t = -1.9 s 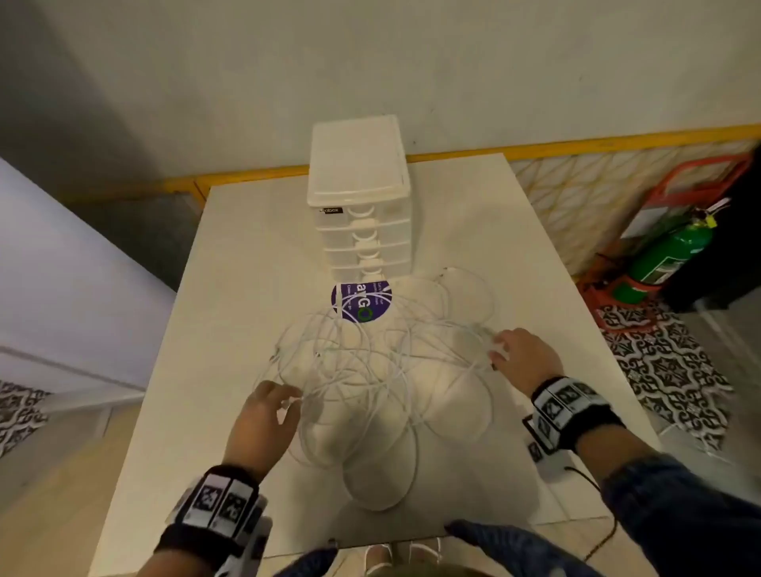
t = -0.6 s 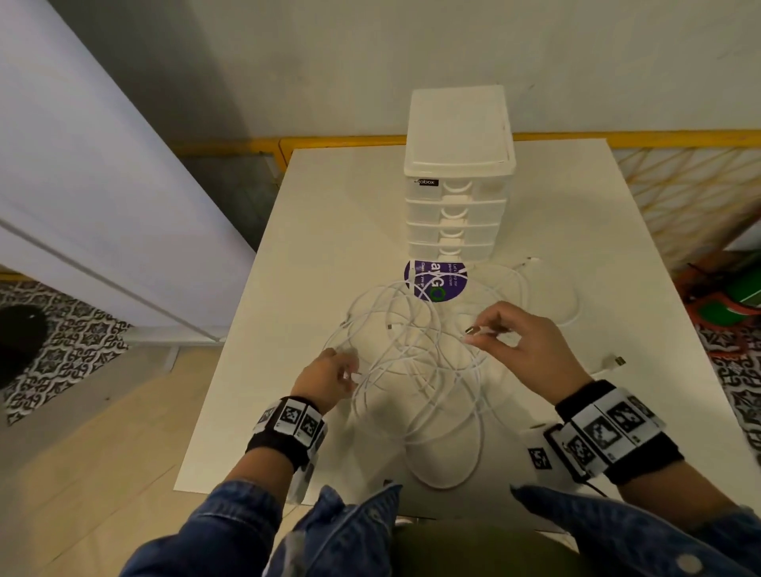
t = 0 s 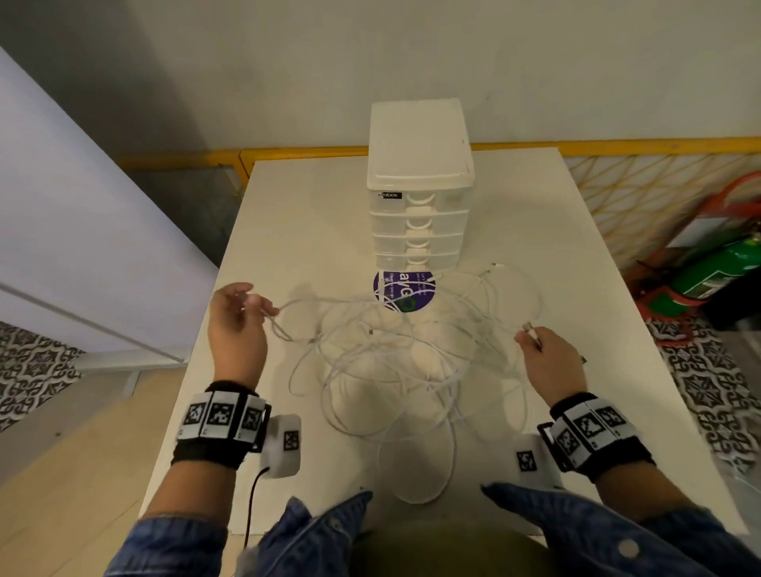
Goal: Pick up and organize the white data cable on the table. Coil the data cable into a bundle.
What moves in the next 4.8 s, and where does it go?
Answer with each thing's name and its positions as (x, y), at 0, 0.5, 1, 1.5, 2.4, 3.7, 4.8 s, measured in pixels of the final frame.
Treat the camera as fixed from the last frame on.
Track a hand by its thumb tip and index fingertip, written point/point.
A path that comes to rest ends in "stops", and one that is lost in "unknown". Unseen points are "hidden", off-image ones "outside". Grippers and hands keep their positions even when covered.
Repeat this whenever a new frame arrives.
white data cable bunch: (402, 359) (427, 362) (436, 354) (441, 350) (451, 303) (444, 283) (463, 247)
left hand: (251, 294)/(252, 288) (310, 312)/(305, 312) (349, 312)/(330, 320) (369, 263)/(359, 263) (424, 109)/(436, 120) (340, 137)/(361, 155) (449, 152)/(464, 199)
right hand: (524, 331)/(527, 351) (568, 353)/(585, 372) (554, 350)/(583, 355) (564, 334)/(565, 327) (482, 162)/(466, 136) (441, 261)/(426, 264) (468, 233)/(457, 244)

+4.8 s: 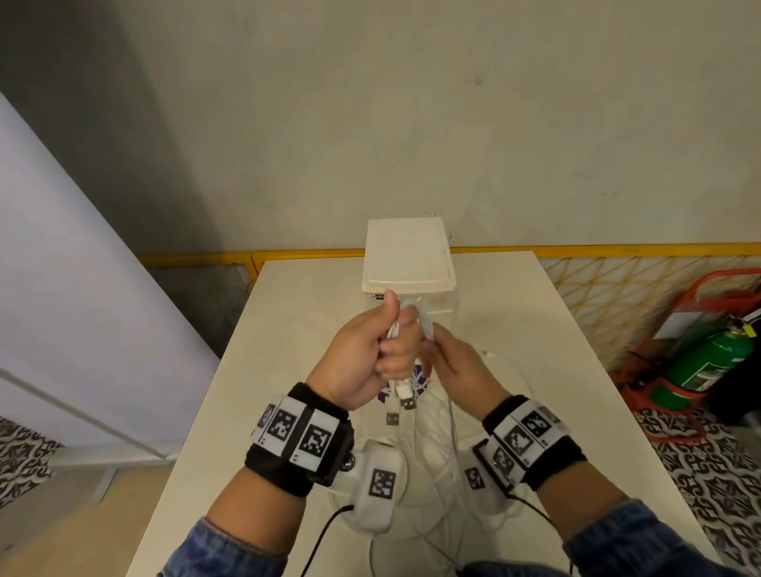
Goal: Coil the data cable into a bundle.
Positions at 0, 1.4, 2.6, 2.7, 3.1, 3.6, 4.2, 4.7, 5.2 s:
white data cable bunch: (414, 357) (400, 329) (415, 342) (412, 341) (393, 346) (377, 331) (358, 336) (401, 351) (408, 343)
left hand: (392, 286)/(405, 323) (370, 270)/(385, 312) (377, 266)/(384, 308) (371, 268)/(380, 307) (383, 286)/(388, 324) (339, 255)/(355, 265) (377, 307)/(383, 317) (406, 313)/(401, 352) (406, 326)/(391, 363)
right hand: (420, 342)/(414, 351) (423, 376)/(429, 373) (447, 324)/(452, 273) (480, 293)/(472, 259) (401, 336)/(426, 279) (411, 353)/(411, 363) (385, 393)/(373, 386) (429, 361)/(440, 368) (482, 319)/(470, 315)

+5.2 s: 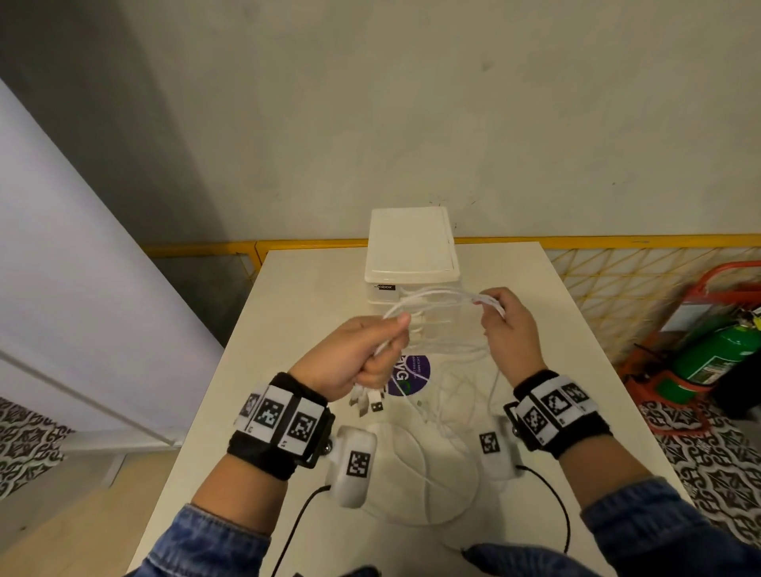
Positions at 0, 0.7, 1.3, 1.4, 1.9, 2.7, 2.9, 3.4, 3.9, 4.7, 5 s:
white data cable bunch: (410, 333) (365, 312) (334, 294) (335, 297) (362, 312) (343, 298) (333, 295) (394, 363) (415, 362) (397, 344) (383, 320)
left hand: (408, 315)/(392, 353) (320, 234)/(347, 254) (267, 228)/(311, 239) (269, 229)/(310, 241) (350, 241)/(367, 269) (283, 230)/(321, 245) (282, 237)/(313, 247) (417, 325)/(408, 372) (452, 360)/(421, 404) (399, 295)/(407, 331) (372, 266)/(377, 298)
right hand: (486, 310)/(473, 306) (414, 383)/(409, 376) (417, 373)/(408, 369) (424, 370)/(418, 371) (449, 341)/(438, 328) (402, 360)/(392, 371) (395, 372)/(384, 379) (408, 344)/(411, 340) (422, 326)/(399, 342) (434, 321)/(427, 342) (429, 339)/(416, 348)

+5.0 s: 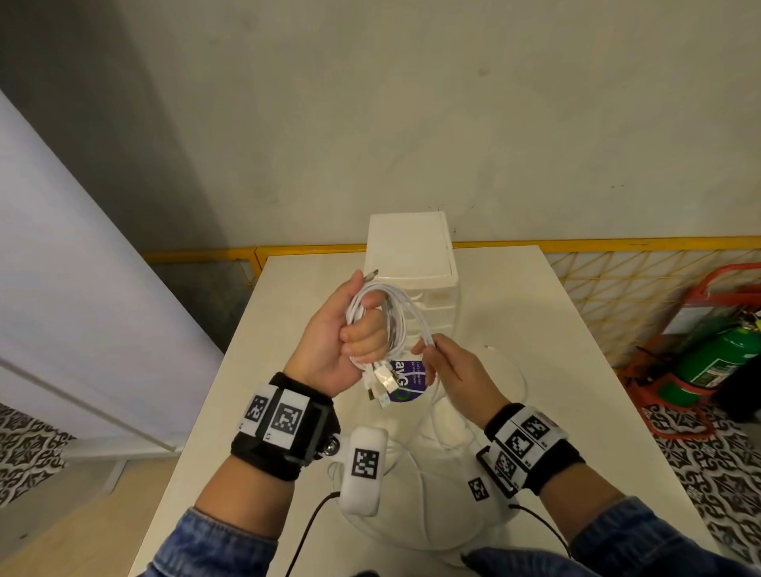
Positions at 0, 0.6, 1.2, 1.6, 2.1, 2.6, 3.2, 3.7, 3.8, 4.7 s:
white data cable bunch: (380, 327) (355, 314) (367, 331) (402, 370) (405, 351) (387, 340) (371, 313) (328, 292) (351, 300) (299, 310)
left hand: (368, 274)/(373, 306) (308, 264)/(335, 280) (407, 322)/(389, 362) (424, 341)/(410, 379) (415, 316)/(411, 347) (394, 312)/(391, 347) (323, 258)/(349, 278) (344, 265)/(353, 291) (393, 298)/(383, 323) (326, 303)/(311, 326)
right hand: (427, 346)/(414, 355) (391, 389)/(387, 355) (393, 382)/(393, 379) (414, 369)/(422, 354) (432, 356)/(417, 342) (457, 293)/(446, 297) (413, 364)/(420, 380) (386, 397)/(387, 400) (388, 381)/(387, 386) (526, 356)/(522, 357)

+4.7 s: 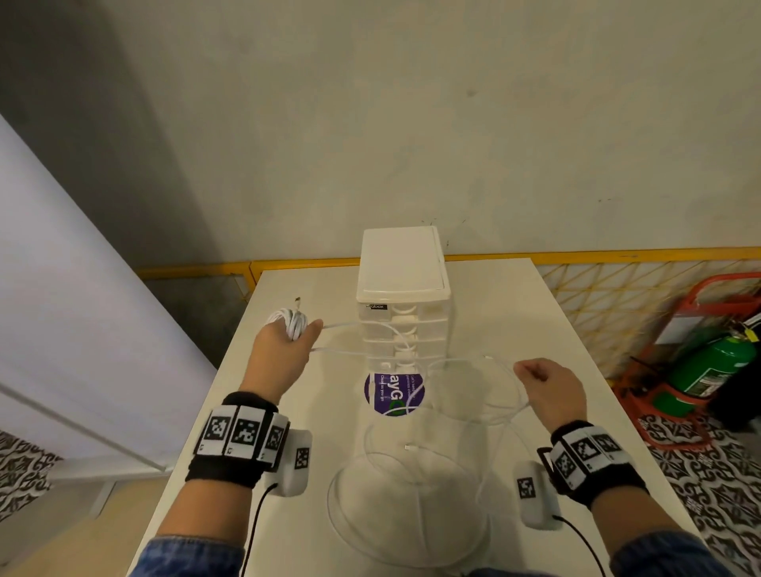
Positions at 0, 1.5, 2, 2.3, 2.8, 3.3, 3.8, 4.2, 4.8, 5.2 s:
white data cable bunch: (293, 325) (396, 369) (375, 344) (383, 363) (370, 341) (302, 313) (392, 368) (350, 341) stops
left hand: (319, 318)/(304, 340) (395, 323)/(394, 361) (356, 287)/(374, 324) (385, 305)/(392, 345) (339, 283)/(366, 322) (288, 278)/(308, 291) (430, 384)/(409, 387) (377, 341)/(360, 356) (376, 334)/(359, 354) (377, 328)/(364, 347)
right hand: (518, 368)/(515, 369) (432, 391)/(448, 406) (412, 395)/(444, 341) (437, 354)/(463, 342) (415, 378)/(422, 392) (387, 411)/(376, 402) (417, 379)/(418, 374) (447, 363)/(439, 358) (415, 387)/(408, 371) (419, 377)/(403, 368)

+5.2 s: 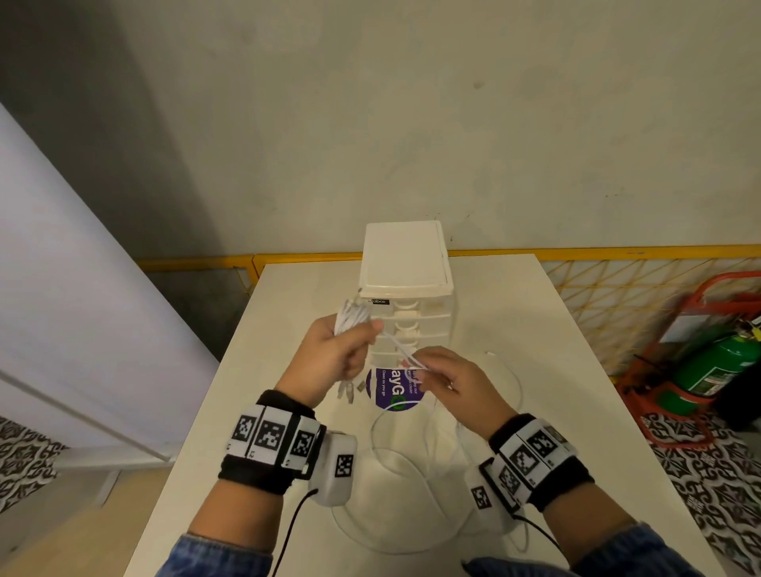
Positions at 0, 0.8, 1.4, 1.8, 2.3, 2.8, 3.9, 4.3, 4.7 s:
white data cable bunch: (353, 331) (348, 327) (396, 359) (340, 300) (306, 297) (378, 345) (366, 314) (303, 293) (365, 344)
left hand: (379, 323)/(365, 342) (373, 313)/(362, 333) (406, 323)/(413, 371) (300, 247)/(334, 275) (343, 280)/(350, 306) (406, 352)/(383, 366) (332, 263)/(360, 290) (293, 252)/(317, 273) (409, 355)/(382, 386)
right hand: (420, 372)/(404, 364) (412, 380)/(433, 308) (427, 327)/(412, 312) (410, 390)/(404, 405) (388, 394)/(370, 391) (431, 364)/(430, 370) (423, 385)/(415, 384) (396, 429)/(384, 415) (407, 371)/(401, 366)

